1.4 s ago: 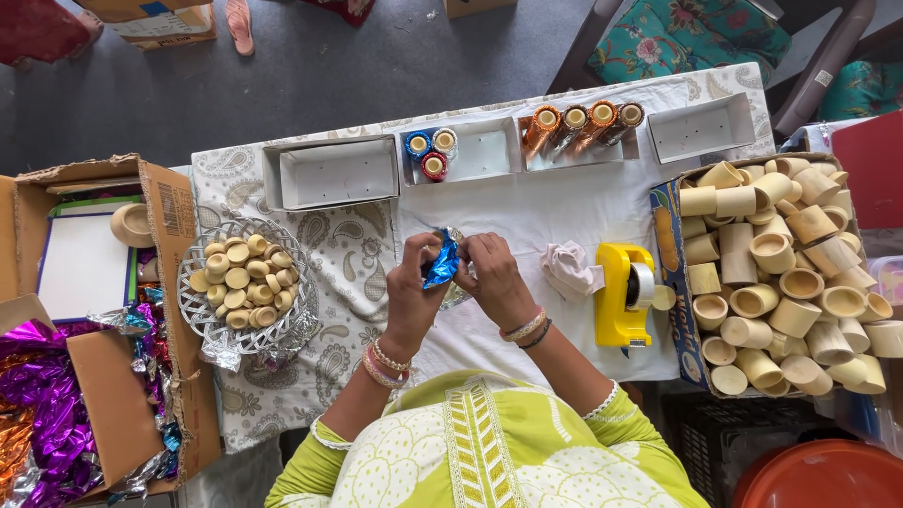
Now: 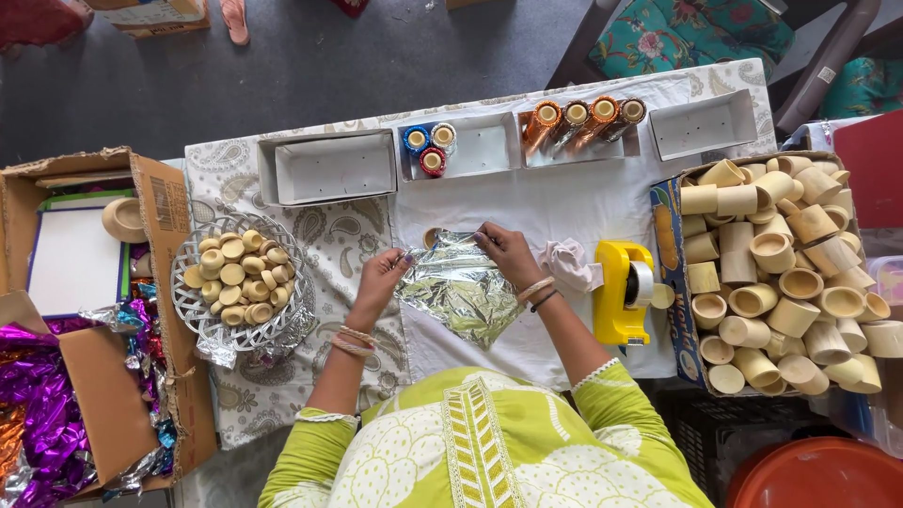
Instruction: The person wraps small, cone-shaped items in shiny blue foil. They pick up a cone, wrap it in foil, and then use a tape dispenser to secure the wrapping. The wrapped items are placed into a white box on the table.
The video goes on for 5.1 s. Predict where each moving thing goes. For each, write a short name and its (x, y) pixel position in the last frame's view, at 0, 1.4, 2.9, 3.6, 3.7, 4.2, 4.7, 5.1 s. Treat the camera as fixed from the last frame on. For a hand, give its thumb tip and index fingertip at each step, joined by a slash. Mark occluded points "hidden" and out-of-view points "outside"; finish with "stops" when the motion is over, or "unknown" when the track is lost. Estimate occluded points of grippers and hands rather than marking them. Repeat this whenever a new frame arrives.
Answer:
blue and silver foil sheet: (460, 286) (480, 284) (478, 283) (476, 283) (476, 282) (473, 286) (467, 285) (457, 273)
left hand: (409, 258)/(407, 271) (441, 279)/(431, 277) (428, 277)/(420, 277) (423, 273)/(419, 273) (421, 272)/(418, 273) (454, 295)/(454, 269) (457, 321)/(437, 271) (449, 316)/(420, 267)
right hand: (475, 238)/(481, 244) (439, 297)/(447, 254) (438, 295)/(447, 252) (439, 296)/(447, 252) (438, 296)/(447, 252) (445, 295)/(447, 254) (476, 269)/(487, 229) (488, 308)/(498, 267)

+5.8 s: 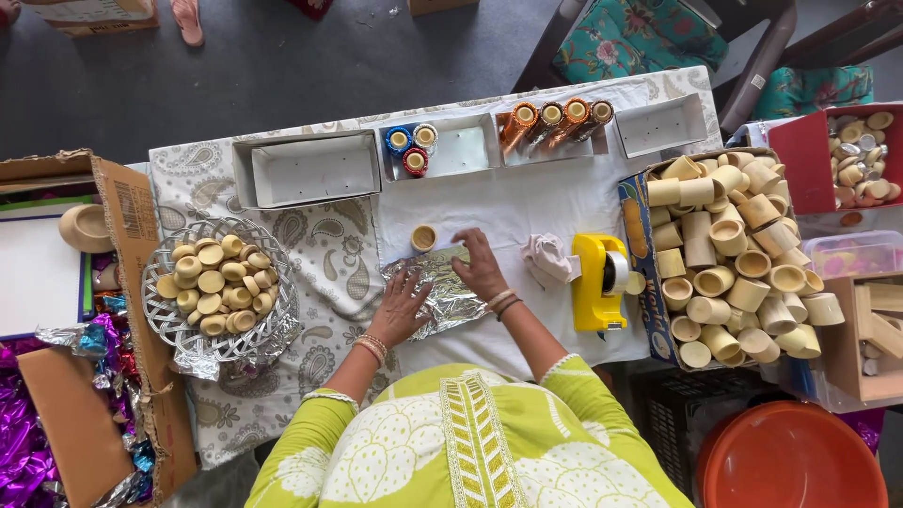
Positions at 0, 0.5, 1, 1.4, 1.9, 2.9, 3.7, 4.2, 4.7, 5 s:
blue and silver foil sheet: (440, 291) (432, 298) (440, 291) (443, 281) (434, 285) (453, 251) (459, 254) (453, 249) (464, 238) (466, 236)
hollow wooden cylinder: (423, 238) (423, 238) (423, 238) (423, 238) (429, 236) (436, 238) (448, 259) (447, 255) (450, 252) hidden
left hand: (427, 316)/(427, 283) (390, 357)/(412, 320) (394, 285)/(399, 280) (394, 283)/(392, 274) (421, 304)/(432, 275) (429, 296)/(425, 256) (438, 268)/(434, 253) (413, 306)/(419, 271) (430, 265)/(433, 258) (447, 247)/(441, 241)
right hand: (453, 265)/(453, 240) (482, 309)/(484, 303) (479, 278)/(473, 271) (478, 248)/(486, 243) (437, 254)/(424, 217) (423, 249)/(440, 222) (449, 279)/(452, 248) (453, 276)/(464, 257) (458, 270)/(466, 256) (457, 280)/(466, 251)

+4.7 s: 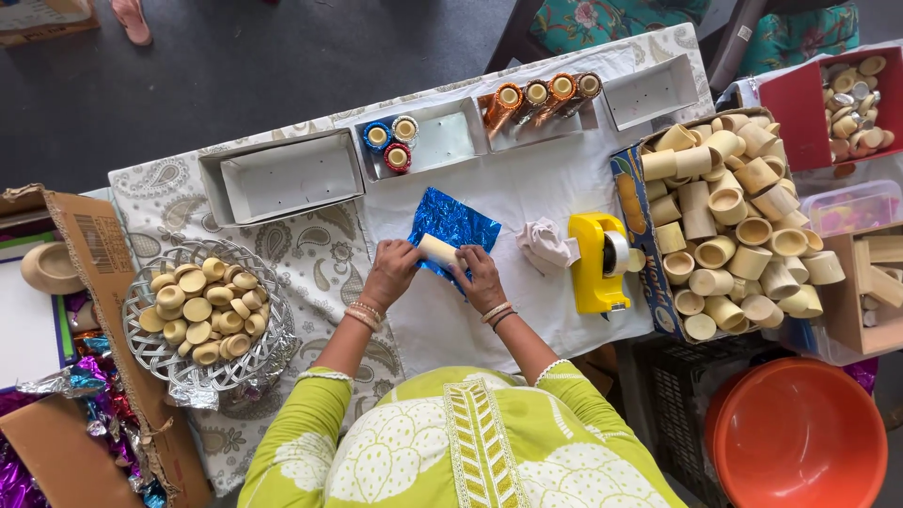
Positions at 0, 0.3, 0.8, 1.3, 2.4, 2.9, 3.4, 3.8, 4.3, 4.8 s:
left hand: (420, 266)/(423, 259) (436, 246)/(429, 239) (436, 233)/(430, 227) (432, 252)/(436, 243) (447, 261)/(455, 242) (446, 259)/(454, 240) (447, 261)/(454, 242) (448, 262)/(448, 241) (448, 262)/(444, 242) (444, 271)/(440, 244)
right hand: (450, 268)/(457, 253) (449, 279)/(456, 248) (466, 248)/(464, 245) (467, 247)/(466, 243) (494, 255)/(500, 247) (477, 250)/(484, 243) (479, 256)/(481, 245) (458, 272)/(456, 242) stops

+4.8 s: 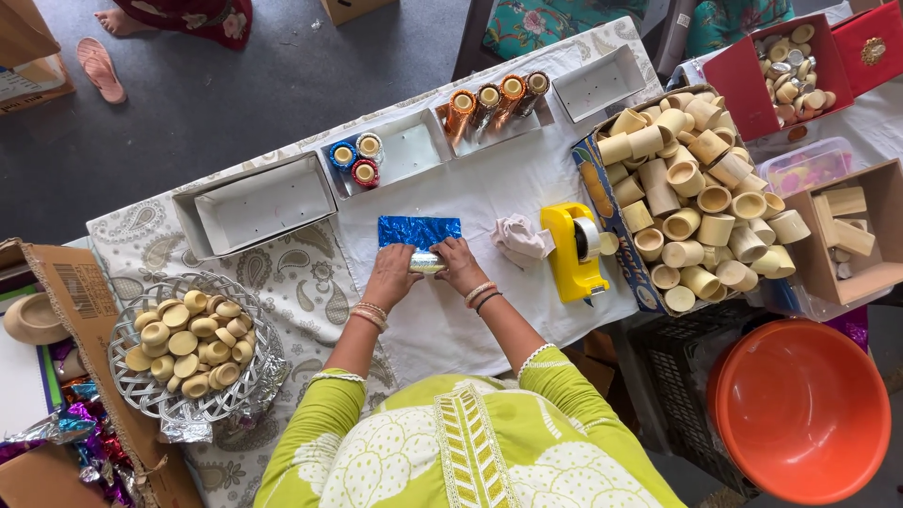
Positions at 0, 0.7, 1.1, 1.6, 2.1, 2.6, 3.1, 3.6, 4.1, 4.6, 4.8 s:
piece of clear tape: hidden hidden hidden hidden hidden (604, 282) (600, 293) (601, 293) (518, 274) (431, 253) (424, 254)
right hand: (436, 278)/(430, 249) (438, 280)/(431, 250) (441, 279)/(434, 251) (601, 273)/(604, 266) (603, 272)/(605, 272) (608, 280)/(613, 274) (603, 293)/(603, 291) (603, 291)/(601, 293) (553, 314)/(555, 314) (429, 250)/(434, 249) (420, 250)/(426, 249)

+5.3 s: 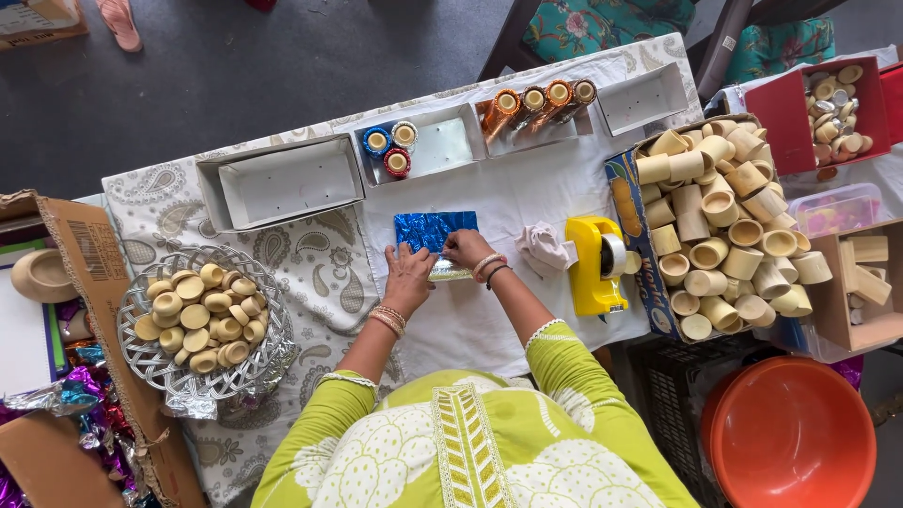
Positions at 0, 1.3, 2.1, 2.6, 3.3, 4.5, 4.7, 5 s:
left hand: (432, 287)/(437, 256) (434, 281)/(432, 258) (434, 273)/(426, 256) (414, 258)/(413, 238) (406, 274)/(409, 267) (427, 266)/(431, 261) stops
right hand: (441, 252)/(448, 251) (442, 229)/(439, 217) (447, 259)/(445, 255) (450, 266)/(441, 258) (448, 265)/(444, 258) (442, 265)/(448, 257) (442, 266)/(447, 256) (442, 270)/(441, 249)

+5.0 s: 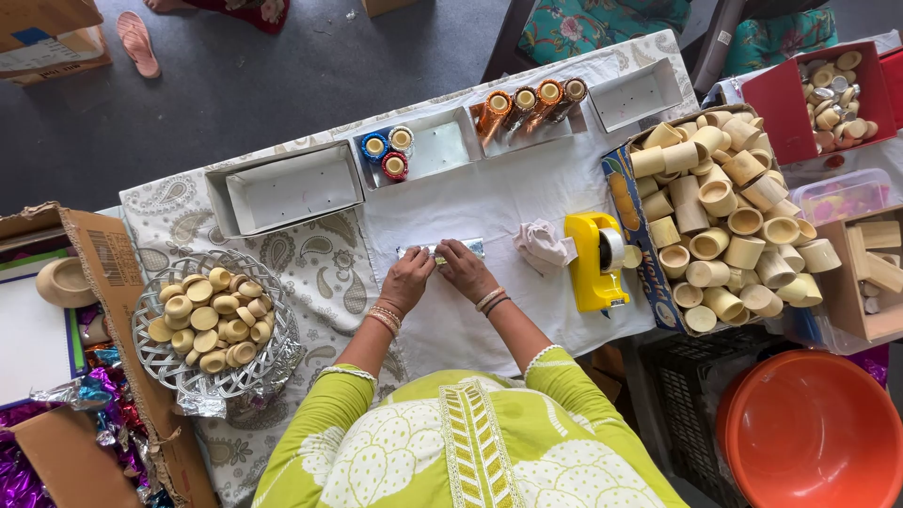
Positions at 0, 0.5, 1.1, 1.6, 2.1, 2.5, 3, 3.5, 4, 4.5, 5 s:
piece of clear tape: hidden hidden hidden hidden hidden hidden (616, 302) (617, 308) (541, 291) (459, 273) (448, 257)
left hand: (425, 266)/(430, 260) (427, 264)/(432, 258) (424, 263)/(442, 249) (429, 263)/(442, 246) (427, 263)/(446, 246) (428, 261)/(444, 245) stops
right hand: (440, 270)/(438, 249) (448, 273)/(445, 259) (447, 270)/(449, 264) (552, 288)/(554, 287) (633, 295)/(635, 285) (620, 287)/(625, 285) (620, 296)/(624, 294) (617, 309)/(618, 309) (592, 320)/(593, 324) (461, 267)/(460, 268) (448, 255)/(450, 258)

